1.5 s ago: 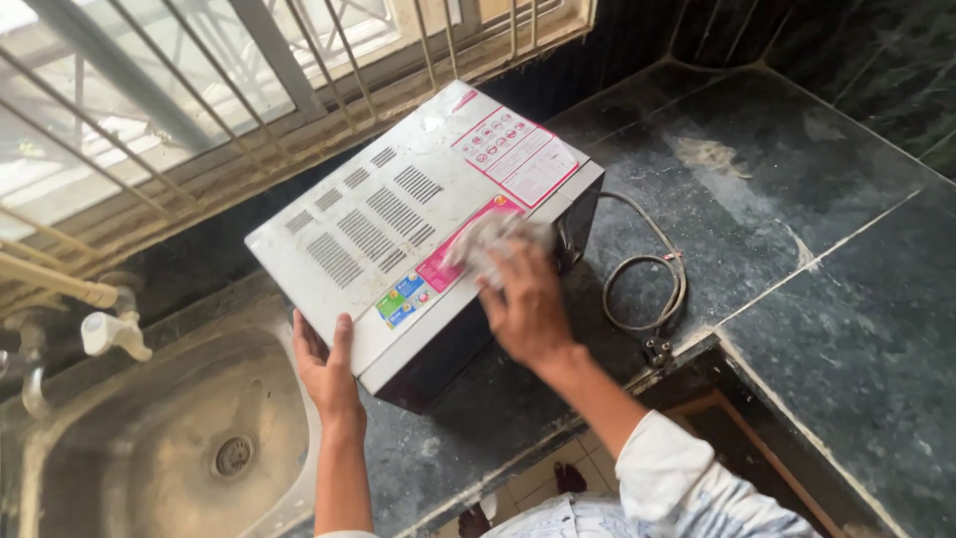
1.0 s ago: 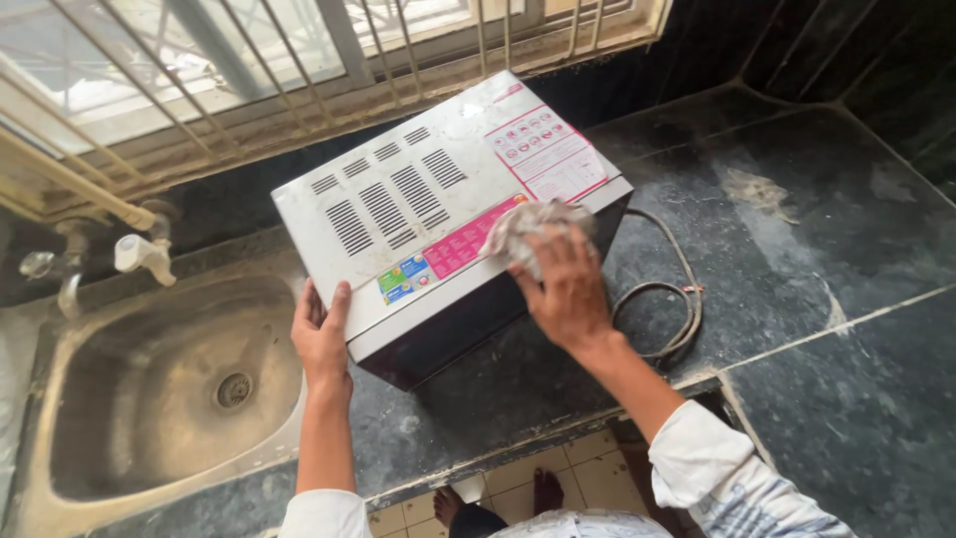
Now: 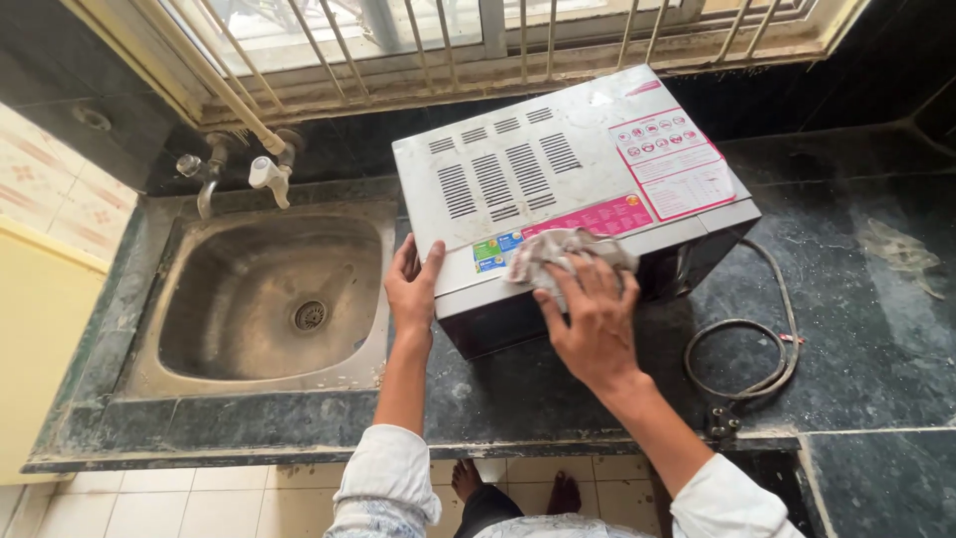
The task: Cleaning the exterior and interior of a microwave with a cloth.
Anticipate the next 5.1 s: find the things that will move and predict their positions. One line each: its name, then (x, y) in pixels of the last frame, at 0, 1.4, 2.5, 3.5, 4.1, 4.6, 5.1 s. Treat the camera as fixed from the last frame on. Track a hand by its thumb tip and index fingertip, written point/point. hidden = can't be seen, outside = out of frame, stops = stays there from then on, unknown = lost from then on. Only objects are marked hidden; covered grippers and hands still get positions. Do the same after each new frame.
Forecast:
off-white cleaning cloth: (565, 259) (563, 182) (532, 224) (667, 223) (713, 252) (704, 265) (715, 268)
right hand: (540, 295)/(554, 265) (527, 215)/(541, 184) (511, 266)/(517, 221) (626, 265)/(639, 217) (703, 267)/(716, 244) (702, 263)/(694, 250) (739, 257)/(724, 246)

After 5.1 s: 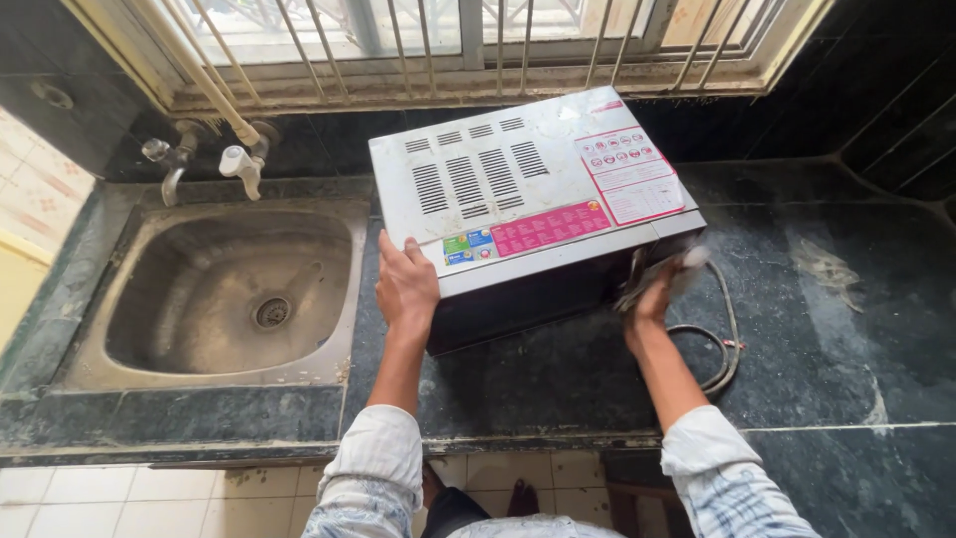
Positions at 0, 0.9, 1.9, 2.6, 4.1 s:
off-white cleaning cloth: (662, 275) (663, 221) (652, 291) (602, 284) (472, 338)
right hand: (681, 264)/(670, 255) (628, 242)/(652, 217) (685, 269)/(654, 259) (561, 315)/(583, 282) (514, 305)/(475, 312)

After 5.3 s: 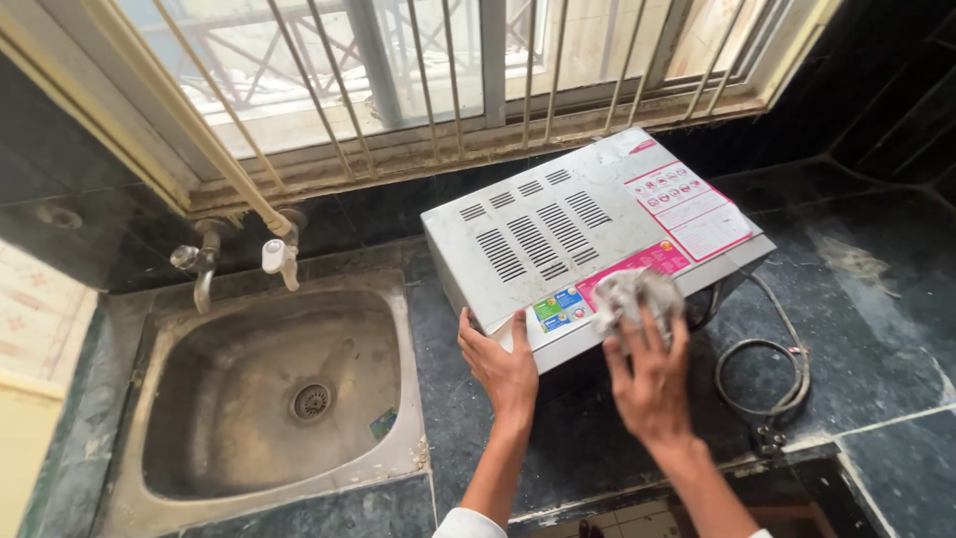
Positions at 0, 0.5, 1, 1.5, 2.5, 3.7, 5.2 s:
off-white cleaning cloth: (635, 300) (580, 301) (601, 284) (690, 241) (598, 226) (589, 261) (662, 271)
right hand: (609, 342)/(618, 311) (571, 341)/(558, 309) (583, 324)/(582, 300) (650, 267)/(656, 254) (573, 276)/(562, 250) (577, 303)/(565, 274) (685, 292)/(674, 266)

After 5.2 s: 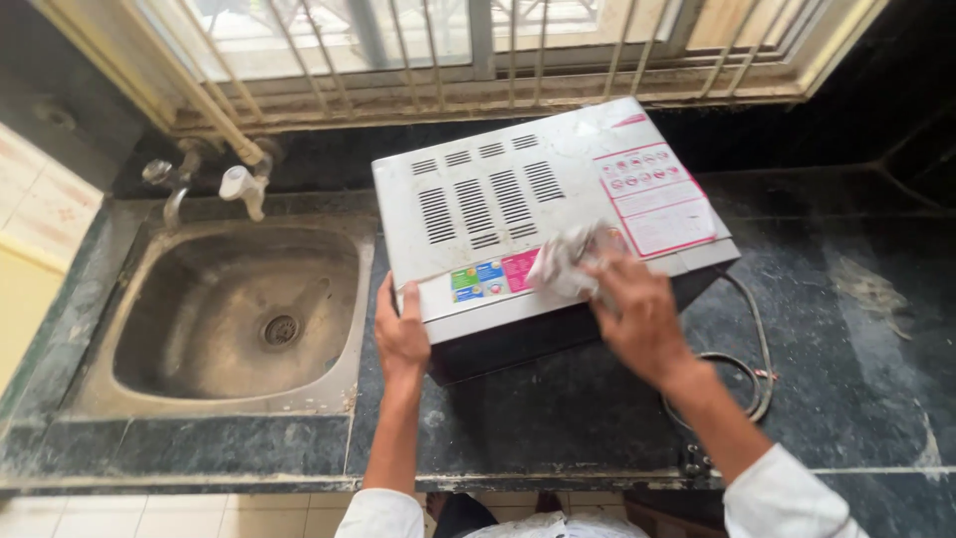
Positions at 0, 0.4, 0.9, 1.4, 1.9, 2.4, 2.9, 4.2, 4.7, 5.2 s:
silver microwave with pink stickers: (548, 232) (548, 232) (541, 229) (556, 235) (548, 247) (561, 254) (559, 272) (569, 256) (570, 253) (549, 252)
off-white cleaning cloth: (574, 265) (715, 304) (686, 295) (689, 293) (595, 353) (608, 341) (624, 339) (674, 233) (706, 267) (607, 438)
left hand: (406, 282)/(389, 270) (445, 281)/(420, 281) (448, 298)/(409, 301) (478, 327)/(374, 317) (408, 214)/(354, 187) (407, 231)/(383, 210) (394, 268)/(362, 245) (528, 384)/(427, 350) (523, 386)/(430, 345) (512, 343)/(473, 284)
right hand: (591, 290)/(587, 261) (743, 282)/(751, 272) (665, 268)/(707, 221) (679, 259)/(702, 239) (593, 316)/(647, 287) (593, 310)/(653, 288) (604, 316)/(658, 284) (654, 229)/(648, 186) (691, 251)/(677, 255) (648, 430)/(621, 415)

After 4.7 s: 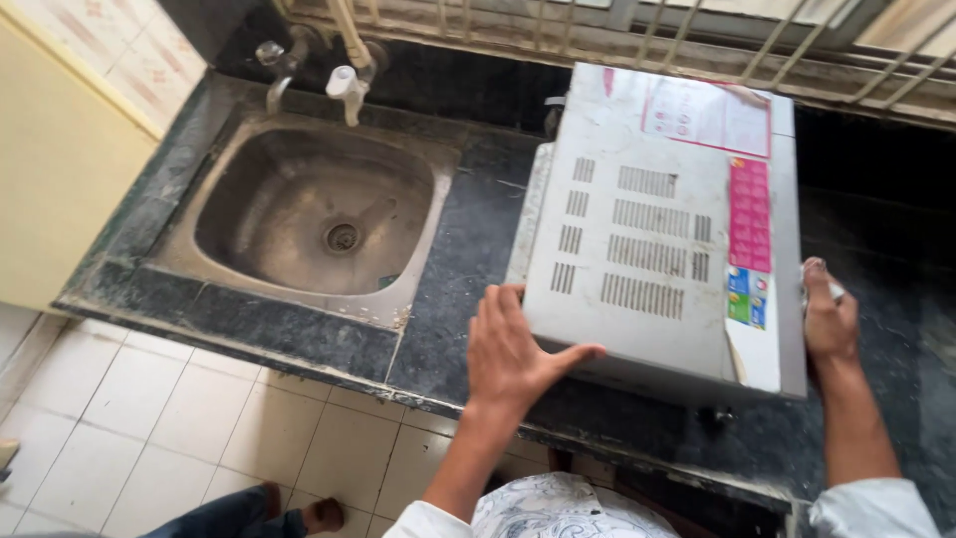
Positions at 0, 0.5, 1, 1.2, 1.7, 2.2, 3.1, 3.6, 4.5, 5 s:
silver microwave with pink stickers: (665, 239) (631, 227) stops
off-white cleaning cloth: (825, 290) (656, 430) (541, 381) (657, 397) (590, 380) (482, 349) (486, 350) (509, 355) (484, 359) (556, 355)
left hand: (605, 354)/(517, 289) (606, 308)/(579, 240) (588, 294)/(573, 244) (586, 290)/(572, 240) (582, 283)/(571, 236) (567, 289)/(575, 276) (550, 305)/(566, 291) (546, 302)/(562, 289) (540, 289)/(552, 281) (539, 292)/(551, 282)
right hand: (815, 269)/(792, 269) (704, 436)/(677, 413) (559, 375)/(563, 365) (636, 389)/(684, 392) (568, 372)/(585, 360) (481, 335)/(486, 336) (485, 352)/(509, 350) (490, 343)/(527, 357) (495, 339)/(514, 326) (532, 360)/(584, 366)

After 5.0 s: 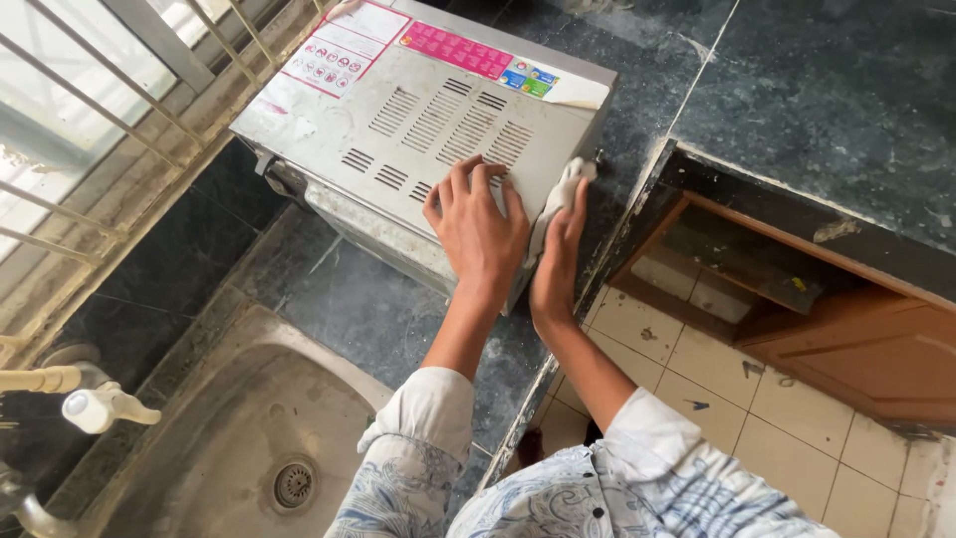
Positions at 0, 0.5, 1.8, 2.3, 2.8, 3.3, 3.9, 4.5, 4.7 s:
off-white cleaning cloth: (562, 199) (572, 163) (569, 196) (572, 190) (599, 83) (481, 82) (473, 156) (380, 186) (396, 258)
left hand: (506, 183)/(498, 171) (505, 178)/(499, 165) (497, 164)/(489, 152) (499, 164)/(491, 151) (492, 176)/(484, 163) (493, 192)/(480, 175) (487, 224)/(438, 201) (526, 321)/(451, 265) (553, 401)/(485, 334)
right hand: (567, 214)/(573, 183) (571, 184)/(573, 154) (587, 154)/(583, 153) (571, 162)/(582, 149) (571, 136)/(564, 98) (488, 121)/(466, 113) (496, 194)/(470, 183) (415, 224)/(379, 221) (440, 278)/(409, 283)

